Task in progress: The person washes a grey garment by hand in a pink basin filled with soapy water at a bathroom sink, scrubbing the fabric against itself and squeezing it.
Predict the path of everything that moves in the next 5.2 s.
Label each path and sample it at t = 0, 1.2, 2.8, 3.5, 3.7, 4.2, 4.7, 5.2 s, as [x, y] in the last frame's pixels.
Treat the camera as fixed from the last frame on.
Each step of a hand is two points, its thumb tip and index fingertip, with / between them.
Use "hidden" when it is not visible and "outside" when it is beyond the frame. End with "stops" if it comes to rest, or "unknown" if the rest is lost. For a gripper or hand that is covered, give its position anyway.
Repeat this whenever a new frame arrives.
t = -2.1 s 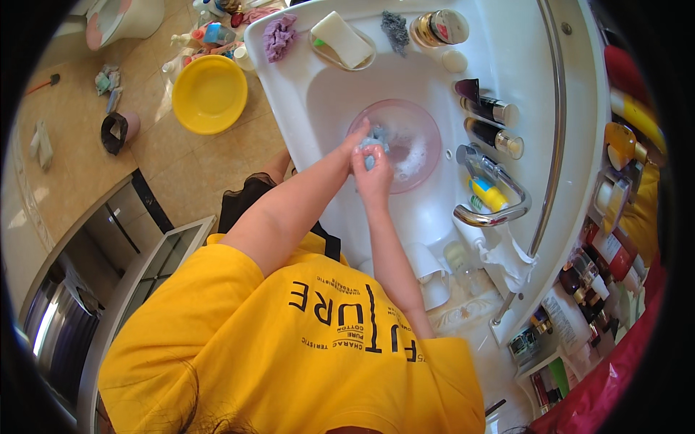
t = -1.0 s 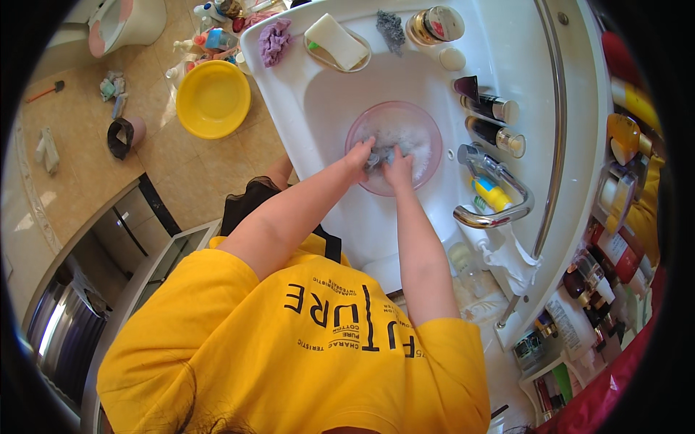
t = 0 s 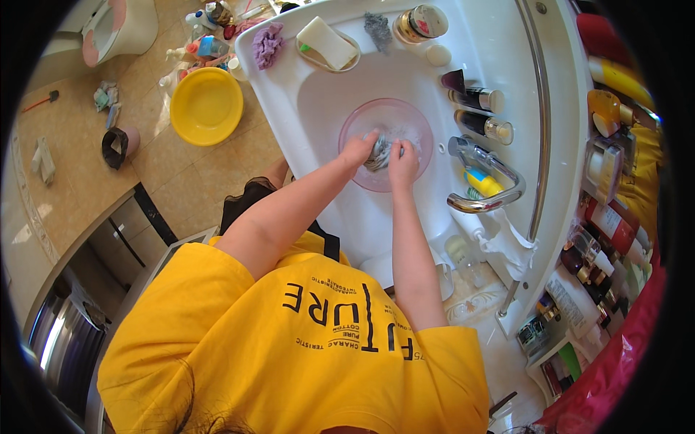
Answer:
left hand: [377, 134]/[377, 144] [369, 122]/[377, 142] [371, 126]/[383, 139] [369, 143]/[350, 143] [383, 136]/[363, 140] [377, 127]/[381, 145] [373, 129]/[378, 142] [350, 131]/[353, 123]
right hand: [394, 143]/[395, 149] [351, 153]/[359, 153] [363, 145]/[368, 148] [378, 164]/[383, 144] [380, 149]/[388, 145] [360, 150]/[365, 156] [392, 144]/[391, 149] [428, 185]/[426, 181]

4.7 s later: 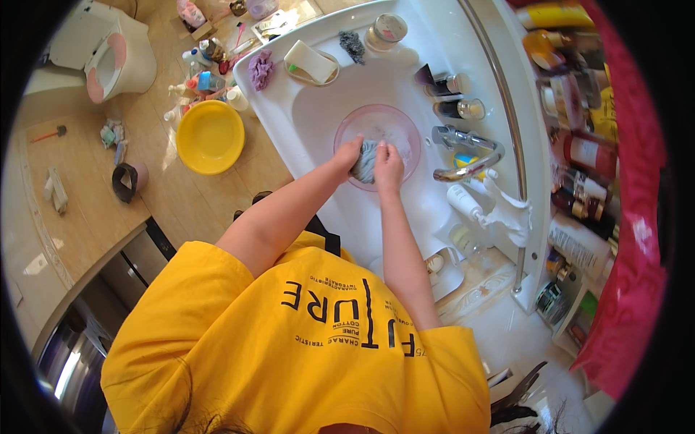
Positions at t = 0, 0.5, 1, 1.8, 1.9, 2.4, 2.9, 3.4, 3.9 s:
grey garment: [367, 161] [374, 154] [380, 156] [378, 149] [376, 153] [366, 146] [377, 163] [370, 163] [365, 155]
left hand: [363, 134]/[369, 146] [342, 136]/[344, 130] [354, 112]/[356, 111] [369, 156]/[364, 132] [374, 153]/[370, 128] [372, 134]/[378, 141] [384, 141]/[385, 155] [375, 139]/[371, 143] [382, 143]/[380, 152]
right hand: [381, 143]/[381, 149] [422, 178]/[420, 176] [428, 191]/[428, 188] [396, 155]/[405, 145] [387, 150]/[396, 140] [363, 143]/[369, 143] [394, 143]/[395, 147] [385, 145]/[391, 146] [379, 133]/[380, 140]

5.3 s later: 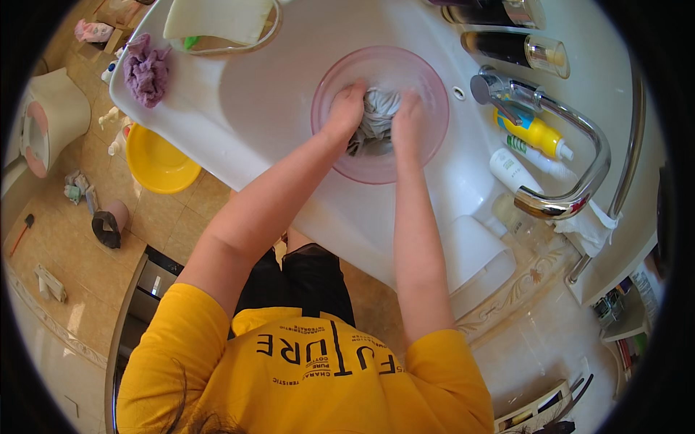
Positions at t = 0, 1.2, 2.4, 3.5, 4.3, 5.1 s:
grey garment: [376, 117] [380, 120] [377, 115] [377, 116] [368, 120] [359, 138]
left hand: [363, 85]/[369, 92] [370, 89]/[375, 95] [366, 84]/[364, 89] [366, 84]/[369, 92] [382, 101]/[376, 107] [368, 91]/[365, 95]
right hand: [408, 91]/[402, 95] [413, 94]/[407, 95] [404, 94]/[408, 94] [409, 88]/[411, 91] [362, 104]/[368, 109] [378, 102]/[387, 101]

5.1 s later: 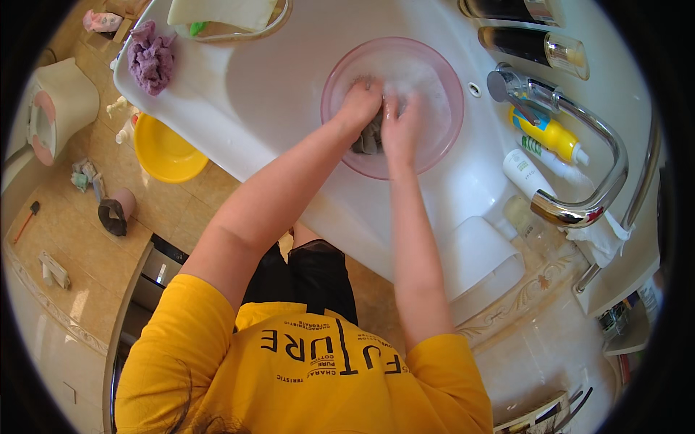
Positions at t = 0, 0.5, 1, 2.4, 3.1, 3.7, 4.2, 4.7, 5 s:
grey garment: [371, 132] [368, 141] [382, 124] [379, 105] [381, 120] [381, 108] [400, 113] [424, 124] [408, 108]
left hand: [382, 84]/[378, 89] [392, 87]/[397, 101] [385, 87]/[378, 91] [380, 71]/[377, 83] [380, 79]/[378, 83] [388, 88]/[393, 100] [395, 73]/[400, 89] [399, 79]/[399, 86] [391, 81]/[386, 69]
right hand: [392, 96]/[401, 96] [392, 90]/[393, 100] [400, 102]/[411, 104] [374, 95]/[378, 106] [406, 94]/[411, 94] [371, 97]/[378, 104] [450, 110]/[448, 114] [482, 123]/[475, 127] [430, 105]/[444, 96]

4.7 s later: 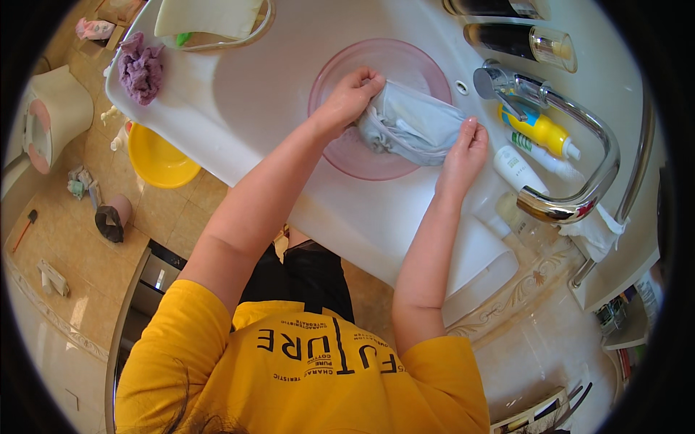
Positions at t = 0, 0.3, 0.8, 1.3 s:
grey garment: [410, 123] [394, 108] [376, 107] [381, 113]
left hand: [384, 79]/[385, 86] [376, 81]/[371, 69] [369, 75]/[371, 88] [379, 76]/[386, 94]
right hand: [469, 119]/[463, 124] [416, 104]/[430, 95] [372, 97]/[382, 96] [411, 90]/[416, 96]

